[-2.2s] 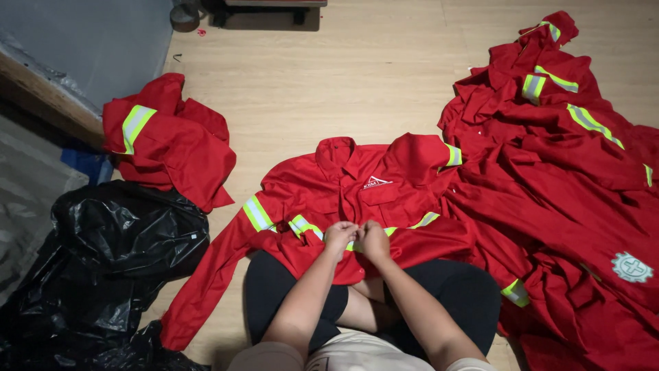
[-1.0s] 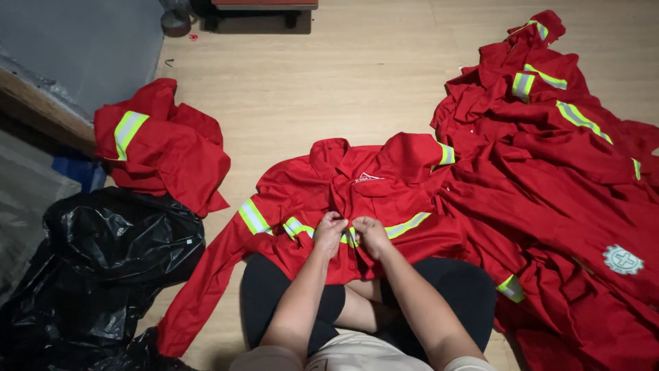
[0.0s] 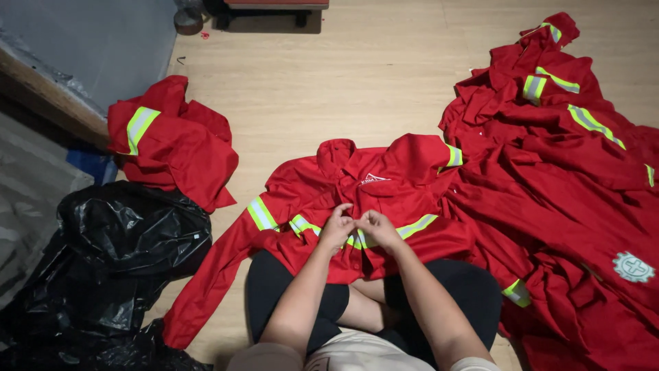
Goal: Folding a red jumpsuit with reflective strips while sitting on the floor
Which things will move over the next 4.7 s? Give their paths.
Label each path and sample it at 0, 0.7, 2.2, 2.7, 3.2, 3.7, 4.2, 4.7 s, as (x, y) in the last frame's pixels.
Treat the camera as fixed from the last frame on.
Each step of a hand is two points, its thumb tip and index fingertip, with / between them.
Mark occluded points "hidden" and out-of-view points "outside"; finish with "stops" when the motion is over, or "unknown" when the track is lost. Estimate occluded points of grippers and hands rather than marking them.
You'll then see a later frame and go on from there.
red jumpsuit top with reflective strips: (351, 208) (348, 196) (344, 196) (341, 198) (337, 203) (339, 203) (345, 202) (347, 201)
left hand: (358, 222)/(352, 205) (337, 178)/(341, 174) (337, 193)/(337, 178) (335, 209)/(337, 204) (328, 219)/(331, 218) (327, 221)/(328, 226) (341, 228)/(343, 228) (351, 232)/(351, 226)
right hand: (354, 221)/(361, 221) (396, 224)/(393, 214) (345, 266)/(347, 271) (360, 264)/(363, 261) (367, 281)/(366, 290) (341, 250)/(346, 238) (349, 239)/(363, 239) (366, 223)/(366, 225)

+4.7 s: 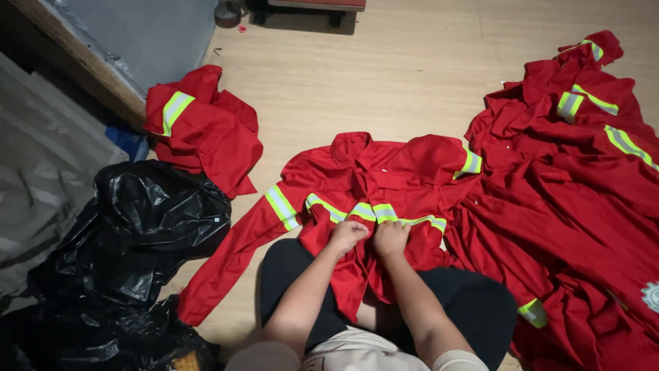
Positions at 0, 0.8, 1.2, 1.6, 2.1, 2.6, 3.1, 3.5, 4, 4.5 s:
left hand: (368, 233)/(368, 227) (368, 236)/(362, 219) (366, 238)/(362, 224) (368, 238)/(364, 225) (370, 240)/(369, 242) (373, 239)/(370, 235) (368, 235)/(365, 235) (370, 239)/(369, 240) (368, 239)/(370, 243) (370, 246)/(371, 249)
right hand: (383, 225)/(383, 228) (373, 234)/(373, 233) (379, 229)/(379, 226) (373, 243)/(377, 239) (370, 242)/(372, 238) (377, 237)/(373, 241) (382, 237)/(383, 233) (378, 240)/(375, 242) stops

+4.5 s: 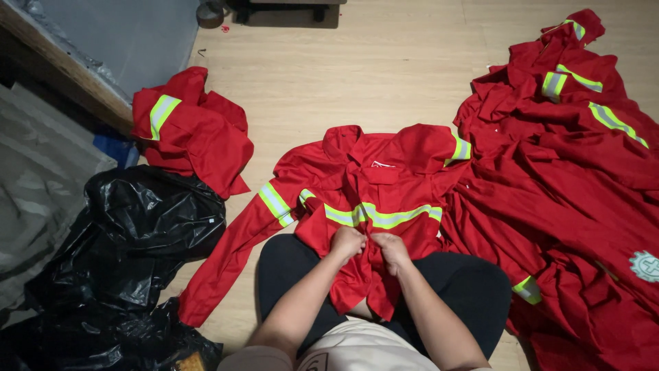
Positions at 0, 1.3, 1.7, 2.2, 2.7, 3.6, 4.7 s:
left hand: (365, 238)/(366, 241) (364, 231)/(365, 233) (366, 217)/(367, 221) (355, 186)/(354, 189) (365, 240)/(357, 240) (366, 233)/(361, 221) (366, 236)/(358, 229)
right hand: (370, 233)/(370, 232) (360, 235)/(367, 240) (379, 220)/(375, 222) (372, 233)/(376, 229) (376, 229)/(378, 228) (373, 228)/(369, 229) (365, 237)/(367, 241)

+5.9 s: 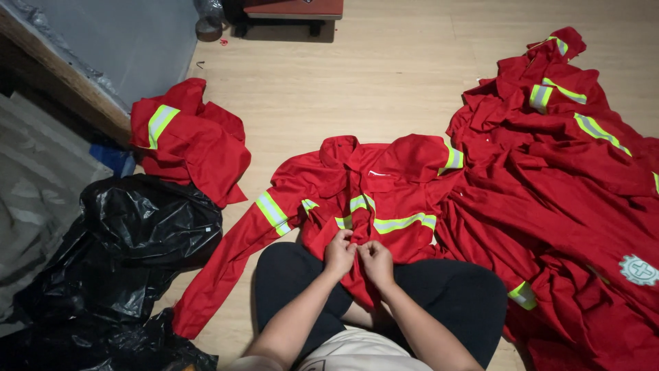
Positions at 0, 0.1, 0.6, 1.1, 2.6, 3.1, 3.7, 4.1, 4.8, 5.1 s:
left hand: (355, 244)/(352, 232) (356, 245)/(353, 234) (360, 245)/(354, 234) (352, 247)/(344, 227) (360, 250)/(353, 239) (360, 248)/(350, 225) (359, 248)/(352, 230) (361, 247)/(356, 228) (361, 247)/(362, 220) (363, 248)/(366, 230)

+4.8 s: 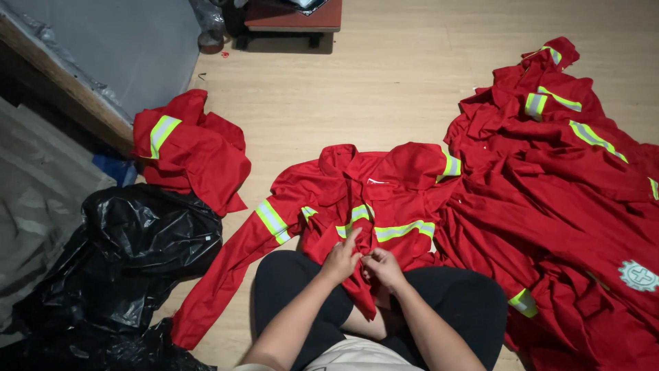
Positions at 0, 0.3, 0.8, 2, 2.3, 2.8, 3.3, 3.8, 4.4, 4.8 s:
red jumpsuit top with reflective strips: (364, 208) (363, 208) (361, 209) (387, 205) (388, 202) (389, 199) (390, 201) (379, 195) (368, 205) (364, 219)
left hand: (361, 255)/(361, 228) (363, 256)/(366, 237) (295, 202)/(296, 202) (293, 191)/(301, 201) (344, 218)/(328, 228) (329, 194)/(321, 205) (339, 203)/(328, 200) (285, 168)/(285, 169) (274, 187)/(266, 191) (277, 206)/(267, 211)
right hand: (361, 258)/(364, 259) (366, 256)/(370, 264) (418, 215)/(417, 213) (458, 214)/(460, 206) (436, 203)/(455, 198) (459, 192)/(461, 196) (426, 198)/(426, 201) (499, 171)/(505, 183) (490, 174)/(500, 178) (463, 228)/(472, 230)

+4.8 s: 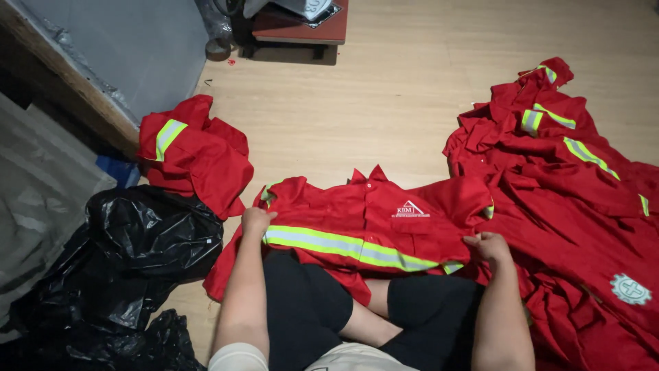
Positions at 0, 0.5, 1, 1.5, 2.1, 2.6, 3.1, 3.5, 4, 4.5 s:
red jumpsuit top with reflective strips: (364, 229) (360, 188) (347, 191) (351, 190) (359, 151) (347, 209) (346, 213) (356, 181) (352, 197) (356, 207)
left hand: (279, 213)/(269, 218) (232, 137)/(237, 149) (221, 156)/(217, 154) (214, 164)/(211, 145) (234, 172)/(233, 162) (268, 242)/(259, 236) (259, 243)/(256, 245) (229, 175)/(225, 167) (239, 180)/(218, 150) (232, 200)/(232, 178)
right hand: (462, 241)/(471, 244) (509, 153)/(511, 142) (490, 156)/(490, 154) (513, 165)/(518, 155) (496, 171)/(503, 171) (430, 249)/(439, 244) (435, 252)/(442, 253) (488, 178)/(493, 176) (478, 178)/(489, 159) (490, 200)/(488, 193)

